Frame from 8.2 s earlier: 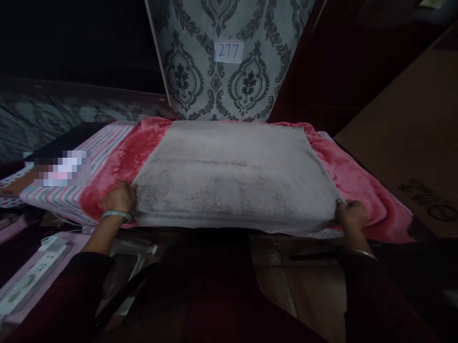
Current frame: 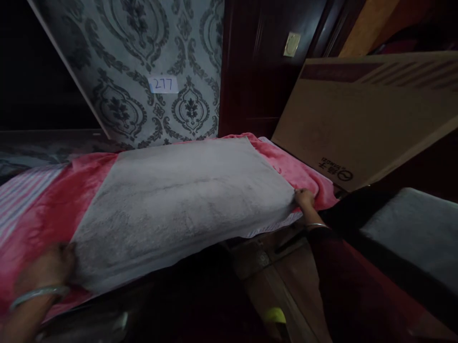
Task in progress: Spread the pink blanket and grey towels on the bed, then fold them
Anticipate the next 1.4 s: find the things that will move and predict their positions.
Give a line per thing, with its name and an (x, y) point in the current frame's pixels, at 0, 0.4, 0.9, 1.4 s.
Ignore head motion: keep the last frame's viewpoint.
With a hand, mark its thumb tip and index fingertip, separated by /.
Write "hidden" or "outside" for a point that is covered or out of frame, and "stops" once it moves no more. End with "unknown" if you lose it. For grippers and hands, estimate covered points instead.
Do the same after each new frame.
left hand: (78, 239)/(72, 248) (69, 251)/(64, 262) (123, 236)/(118, 221) (130, 212)/(130, 198)
right hand: (294, 187)/(293, 192) (299, 191)/(298, 195) (265, 194)/(265, 184) (256, 192)/(256, 184)

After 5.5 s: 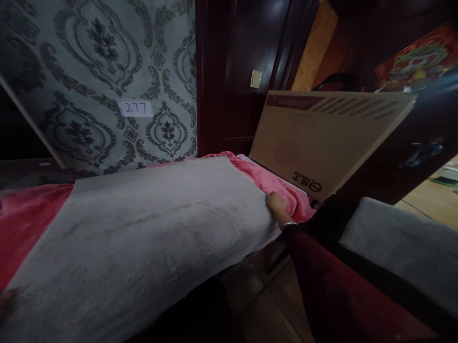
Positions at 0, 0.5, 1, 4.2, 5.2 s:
grey towel: (157, 227) (158, 219) (164, 219) (161, 222) (166, 231)
right hand: (268, 194)/(269, 198) (252, 185)/(252, 180) (254, 186)/(252, 183) (257, 178)/(255, 178) unknown

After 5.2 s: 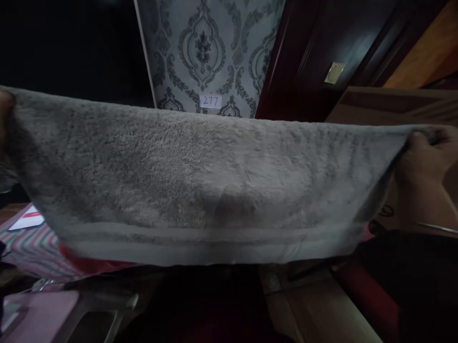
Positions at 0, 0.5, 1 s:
grey towel: (215, 198) (215, 201) (213, 207)

